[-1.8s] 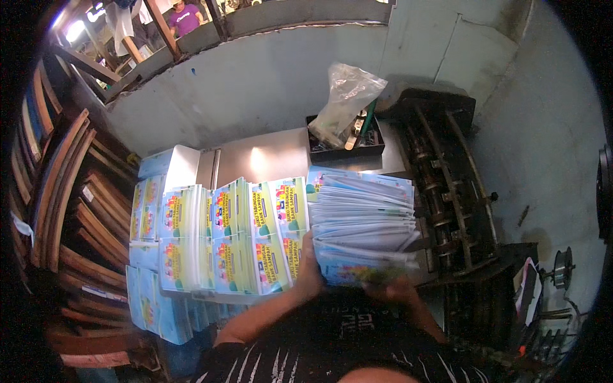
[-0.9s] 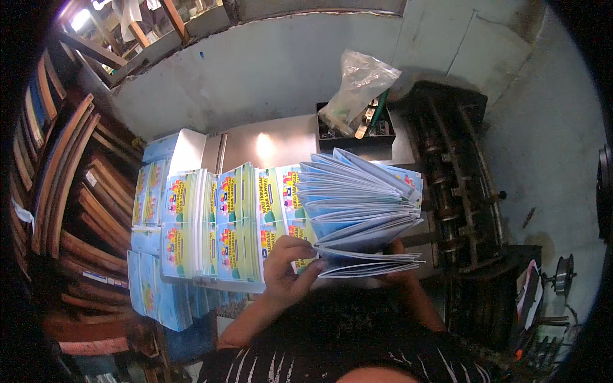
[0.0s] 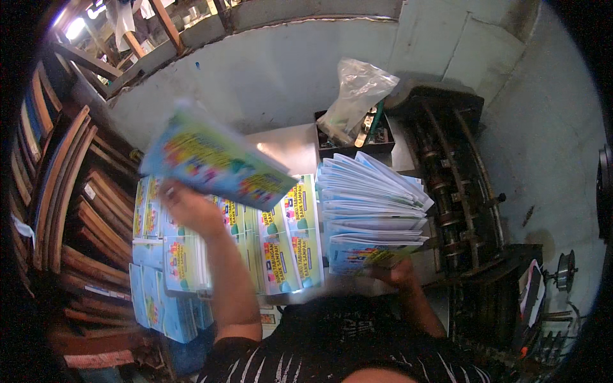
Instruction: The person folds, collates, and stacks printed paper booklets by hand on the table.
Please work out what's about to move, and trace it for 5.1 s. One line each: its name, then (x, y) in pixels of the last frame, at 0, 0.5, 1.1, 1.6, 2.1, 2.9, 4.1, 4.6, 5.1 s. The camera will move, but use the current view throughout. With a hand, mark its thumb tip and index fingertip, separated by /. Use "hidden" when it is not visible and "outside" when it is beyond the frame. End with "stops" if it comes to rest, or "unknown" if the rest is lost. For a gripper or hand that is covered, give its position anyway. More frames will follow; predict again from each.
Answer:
stack of folded blue booklets: (374, 215) (362, 258) (375, 265) (379, 259) (376, 253) (368, 251) (369, 236) (372, 233) (370, 222)
left hand: (181, 176)/(177, 175) (311, 211)/(328, 216) (345, 267)/(328, 220) (324, 276)/(316, 268) (258, 258)/(261, 255) (211, 167)/(209, 166) (318, 277)/(316, 269) (206, 254)/(217, 249) (202, 164)/(204, 159)
right hand: (366, 276)/(370, 248) (374, 265)/(382, 237) (376, 280)/(385, 253) (378, 281)/(386, 254) (377, 282)/(386, 254) (369, 278)/(379, 247) (372, 279)/(384, 242) (374, 281)/(385, 247) (364, 275)/(370, 243)

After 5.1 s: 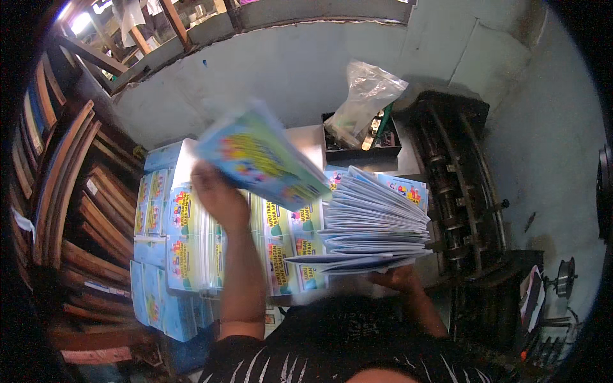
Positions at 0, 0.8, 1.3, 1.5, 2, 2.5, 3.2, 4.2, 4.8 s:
stack of folded blue booklets: (374, 225) (376, 248) (377, 252) (376, 249) (374, 247) (372, 242) (373, 256) (365, 243) (355, 249)
left hand: (207, 164)/(209, 159) (334, 230)/(344, 218) (331, 279)/(294, 262) (329, 286)/(320, 274) (292, 283)/(293, 281) (164, 198)/(148, 191) (321, 246)/(338, 237) (350, 265)/(353, 234) (295, 256)/(295, 226)
right hand: (367, 277)/(374, 246) (384, 264)/(393, 239) (386, 267)/(392, 244) (383, 266)/(389, 243) (384, 267)/(389, 245) (368, 271)/(370, 246) (387, 271)/(392, 254) (448, 259)/(462, 235) (405, 272)/(407, 240)

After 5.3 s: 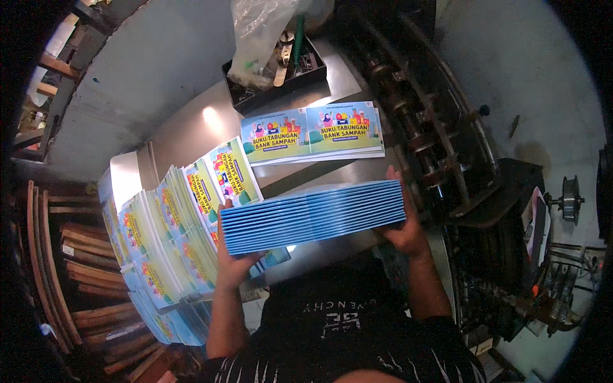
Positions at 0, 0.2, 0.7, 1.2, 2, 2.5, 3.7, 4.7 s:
stack of folded blue booklets: (312, 216) (312, 216) (314, 216) (314, 216) (330, 218) (325, 221) (332, 220) (320, 210)
left hand: (264, 252)/(225, 206) (268, 251)/(223, 206) (266, 252)/(223, 205) (267, 252)/(224, 204) (272, 230)/(258, 211) (290, 207)/(277, 197) (294, 207)/(278, 196) (277, 217)/(268, 194)
right hand: (374, 233)/(397, 174) (373, 230)/(397, 174) (377, 233)/(397, 173) (378, 231)/(400, 173) (395, 229)/(409, 209) (347, 179)/(370, 134) (330, 191)/(331, 131) (367, 233)/(375, 209)

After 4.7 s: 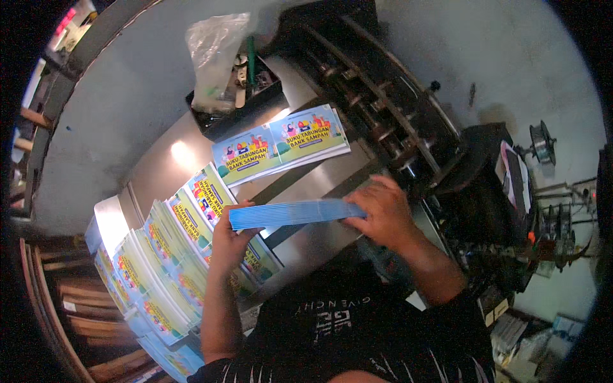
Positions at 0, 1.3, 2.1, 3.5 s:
stack of folded blue booklets: (299, 214) (324, 204) (303, 211) (337, 180)
left hand: (261, 230)/(248, 210) (264, 236)/(240, 199) (270, 238)/(246, 201) (323, 137)/(306, 124)
right hand: (348, 224)/(349, 200) (378, 220)/(392, 185) (352, 208)/(356, 204) (378, 209)/(382, 187)

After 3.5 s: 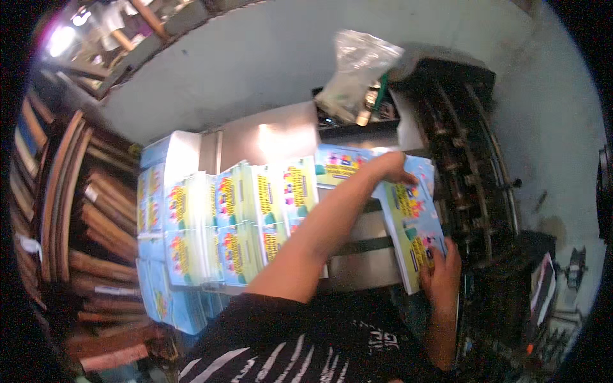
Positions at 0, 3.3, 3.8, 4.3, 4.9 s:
stack of folded blue booklets: (412, 225) (412, 261) stops
bundle of folded blue booklets: hidden hidden hidden (356, 222) (350, 207)
loose pile of blue and yellow booklets: (238, 225) (244, 211) (277, 220) (292, 223) (304, 224)
left hand: (414, 184)/(403, 165) (240, 212)/(230, 192) (272, 218)/(254, 204) (280, 214)/(268, 204) (243, 209)/(243, 193)

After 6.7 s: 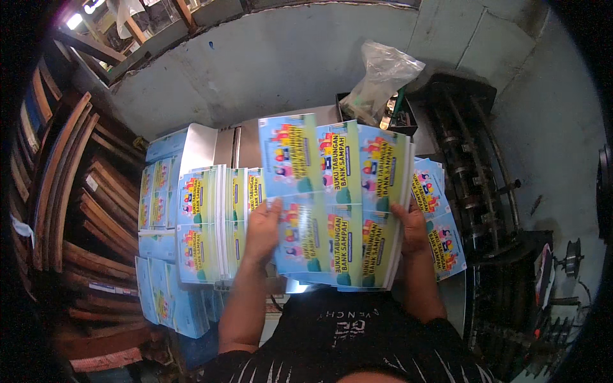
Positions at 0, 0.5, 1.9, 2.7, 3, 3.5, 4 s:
bundle of folded blue booklets: (364, 206) (414, 204) (375, 216) (332, 205) (319, 216) (333, 268) (347, 241)
loose pile of blue and yellow booklets: (310, 210) (296, 199) stops
left hand: (283, 202)/(294, 201) (299, 208)/(291, 191) (258, 206)/(263, 197) (287, 224)/(287, 205) (293, 232)/(287, 208) (309, 262)/(284, 239) (311, 280)/(289, 230)
right hand: (393, 204)/(390, 189) (432, 199)/(430, 185) (396, 207)/(389, 192) (366, 204)/(364, 191) (351, 224)/(354, 205) (381, 229)/(376, 197) (336, 274)/(338, 241)

